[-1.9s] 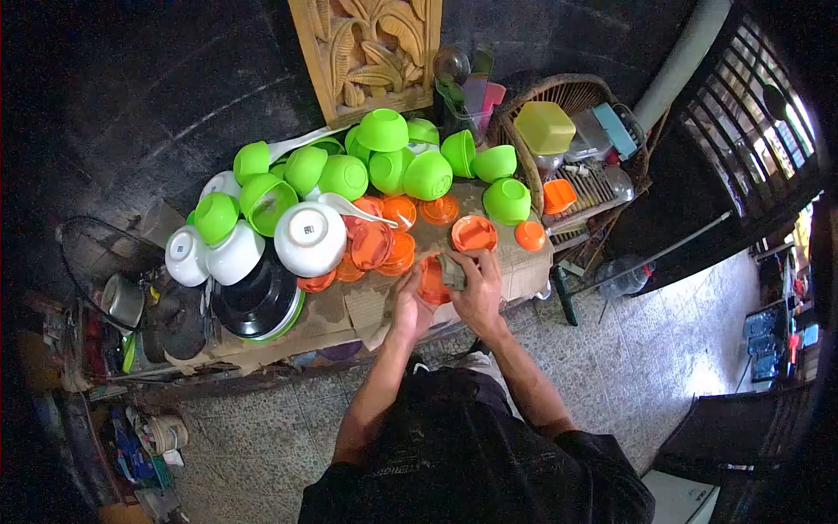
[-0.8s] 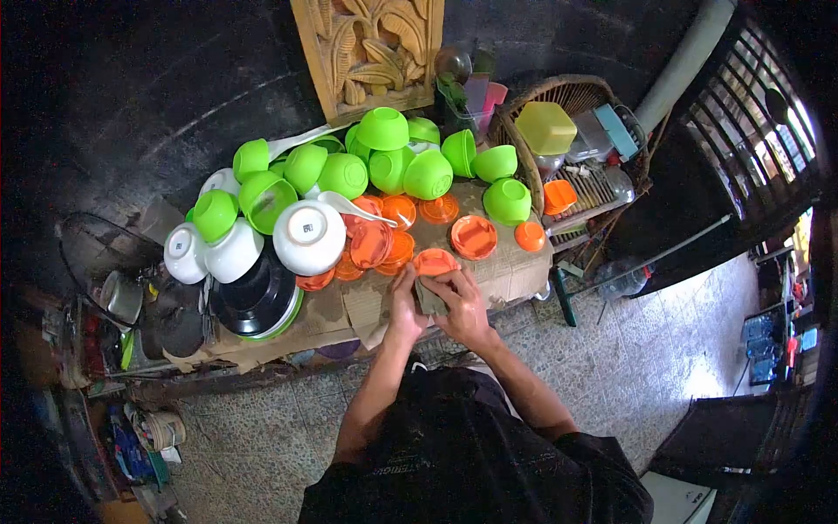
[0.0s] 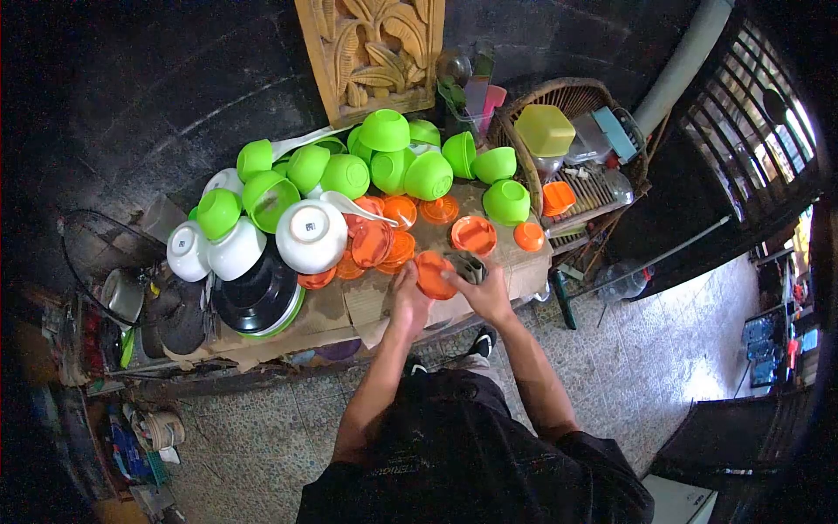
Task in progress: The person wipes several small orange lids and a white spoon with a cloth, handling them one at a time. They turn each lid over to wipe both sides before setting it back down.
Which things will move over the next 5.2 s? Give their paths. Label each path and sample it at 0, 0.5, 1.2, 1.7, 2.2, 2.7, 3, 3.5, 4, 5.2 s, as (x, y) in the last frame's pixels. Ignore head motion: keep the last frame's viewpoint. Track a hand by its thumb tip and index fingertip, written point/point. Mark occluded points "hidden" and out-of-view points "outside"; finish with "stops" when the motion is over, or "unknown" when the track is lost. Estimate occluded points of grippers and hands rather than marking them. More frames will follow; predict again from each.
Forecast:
small orange lid: (436, 275) (434, 269) (432, 260) (433, 272) (432, 263) (441, 270) (444, 271) (474, 247) (478, 231) (472, 235)
grey-green cloth: (469, 269) (431, 307) (422, 275) (447, 286) (419, 283) (457, 293) (490, 269) (518, 241) (515, 225) (496, 245)
left hand: (407, 264)/(425, 253) (408, 261)/(425, 247) (408, 261)/(427, 251) (408, 260)/(430, 250) (402, 265)/(425, 255) (414, 264)/(431, 257) (413, 256)/(433, 247) (453, 235)/(456, 239) (459, 228)/(453, 228) (395, 246)/(382, 235)
right hand: (446, 270)/(452, 259) (442, 310)/(424, 287) (431, 288)/(423, 257) (450, 296)/(445, 272) (426, 297)/(423, 265) (461, 305)/(456, 278) (482, 278)/(485, 253) (501, 242)/(510, 234) (507, 227)/(516, 219) (486, 249)/(492, 242)

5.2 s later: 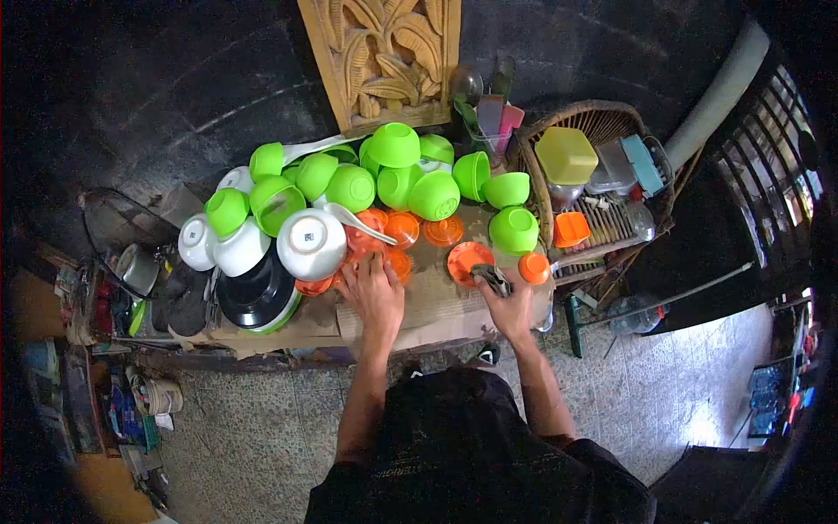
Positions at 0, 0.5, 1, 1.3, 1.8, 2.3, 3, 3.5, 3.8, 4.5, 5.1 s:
small orange lid: (365, 258) (366, 262) (445, 290) (440, 299) (425, 296) (429, 287) (426, 299) (427, 293) (426, 301) (429, 295) (420, 309)
grey-green cloth: (491, 278) (473, 295) (478, 294) (474, 303) (469, 305) (414, 302) (443, 298) (410, 321) (440, 315) (416, 328) (423, 294)
left hand: (388, 266)/(376, 254) (376, 277)/(374, 264) (436, 321)/(451, 311) (414, 293)/(424, 273) (399, 287)/(415, 277) (408, 291)/(421, 282) stops
right hand: (479, 281)/(488, 273) (458, 294)/(470, 286) (454, 296)/(454, 293) (454, 295)/(453, 291) (459, 300)/(458, 303) (421, 316)/(421, 290) (449, 309)/(446, 282) (420, 326)/(410, 300) (439, 325)/(435, 304) (421, 338)/(412, 314) (425, 309)/(432, 277)

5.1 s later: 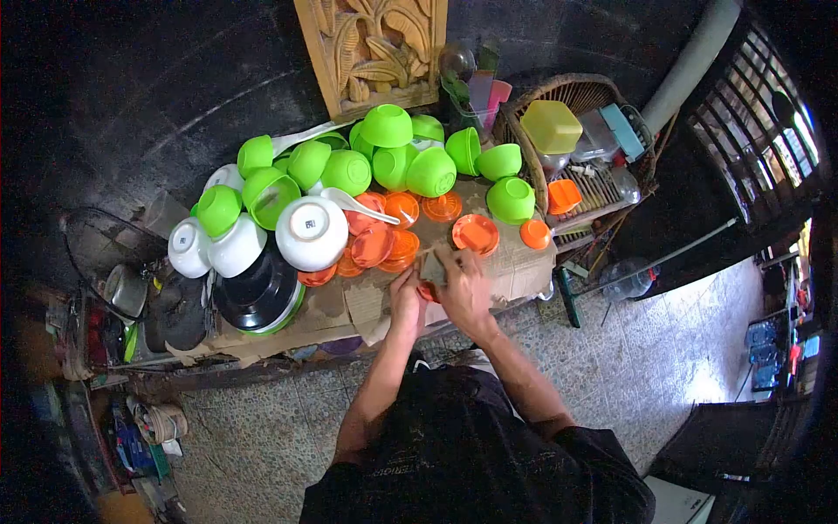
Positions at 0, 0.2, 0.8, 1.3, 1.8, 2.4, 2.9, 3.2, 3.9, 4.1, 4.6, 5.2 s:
small orange lid: (429, 286) (434, 266) (436, 278) (435, 267) (438, 280) (439, 271) (430, 267) (431, 275) (434, 266) (435, 272) (433, 264) (432, 280)
grey-green cloth: (433, 269) (422, 287) (448, 278) (429, 291) (455, 267) (435, 304) (459, 283) (469, 278) (426, 294) (445, 300) (425, 287) (462, 278)
right hand: (438, 284)/(441, 250) (428, 300)/(422, 271) (455, 287)/(448, 262) (440, 300)/(428, 269) (464, 279)/(455, 252) (448, 311)/(433, 285) (451, 295)/(450, 270) (451, 274)/(452, 277) (434, 304)/(422, 275) (453, 313)/(439, 284) (435, 297)/(426, 269) (460, 287)/(458, 259)

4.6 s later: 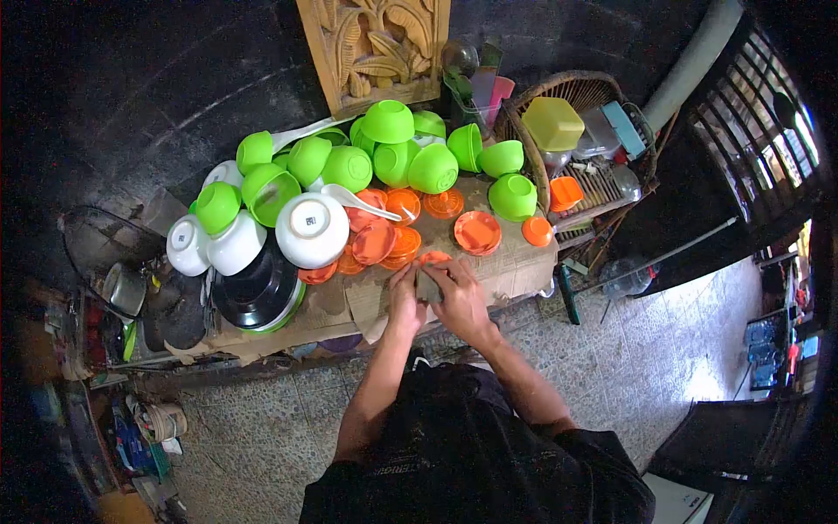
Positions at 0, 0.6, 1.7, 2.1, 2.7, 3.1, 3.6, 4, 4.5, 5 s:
small orange lid: (435, 261) (434, 278) (433, 264) (432, 278) (434, 266) (429, 271) (435, 268) (426, 274) (430, 272) (423, 287)
grey-green cloth: (427, 284) (464, 275) (454, 296) (449, 259) (450, 291) (434, 272) (458, 290) (455, 276) (434, 308) (431, 271)
right hand: (437, 295)/(429, 266) (462, 285)/(461, 257) (456, 312)/(445, 281) (448, 271)/(451, 242) (458, 303)/(445, 273) (439, 283)/(433, 254) (465, 303)/(451, 272) (435, 288)/(442, 268) (442, 312)/(426, 295) (434, 283)/(432, 252)

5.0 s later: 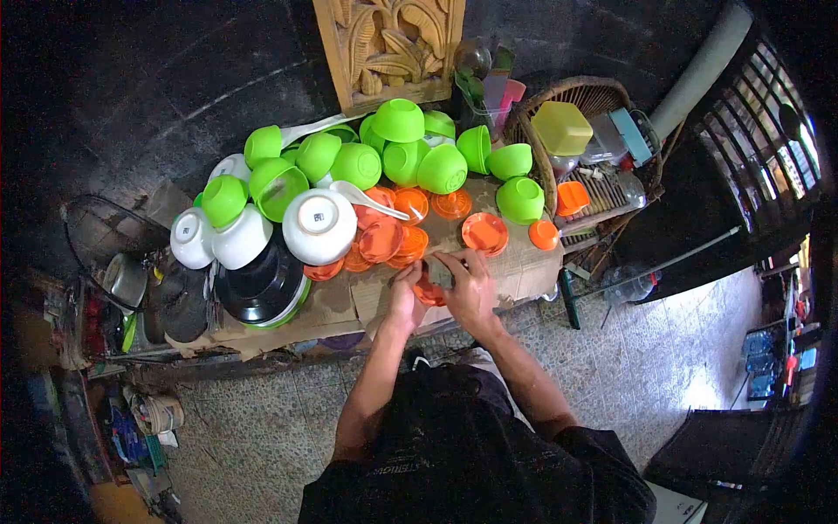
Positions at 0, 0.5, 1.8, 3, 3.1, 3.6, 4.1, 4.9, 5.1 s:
small orange lid: (429, 287) (439, 273) (480, 228) stops
small orange lid: (381, 240) (381, 240) (381, 240) (376, 242) (376, 242) (427, 240) (443, 265) stops
grey-green cloth: (439, 271) (431, 310) (533, 225) (501, 232) (499, 234) (478, 252) (486, 265) (434, 276) (431, 301)
left hand: (411, 261)/(432, 255) (418, 258)/(439, 253) (459, 229)/(455, 235) (402, 248)/(395, 242) (400, 248)/(394, 241) (404, 261)/(415, 247) (437, 259)/(431, 239) (413, 255)/(439, 246) (410, 255)/(445, 244)
right hand: (441, 283)/(440, 252) (439, 322)/(430, 292) (521, 219)/(529, 217) (486, 231)/(492, 221) (484, 233)/(490, 222) (478, 234)/(474, 230) (462, 263)/(462, 266) (440, 293)/(441, 259) (441, 315)/(428, 284)

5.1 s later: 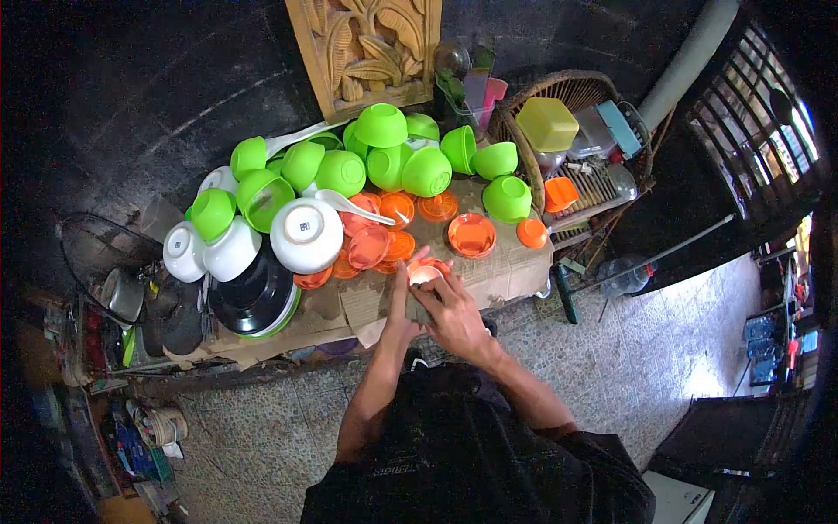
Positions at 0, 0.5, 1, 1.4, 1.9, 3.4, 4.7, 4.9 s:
grey-green cloth: (419, 305) (443, 281) (421, 304) (449, 289) (419, 297) (446, 277) (472, 284) (484, 280)
right hand: (430, 319)/(415, 288) (455, 291)/(446, 263) (424, 318)/(414, 288) (453, 300)/(446, 275) (427, 311)/(420, 281) (452, 288)/(445, 262) (450, 288)/(450, 288) (474, 273)/(472, 272)

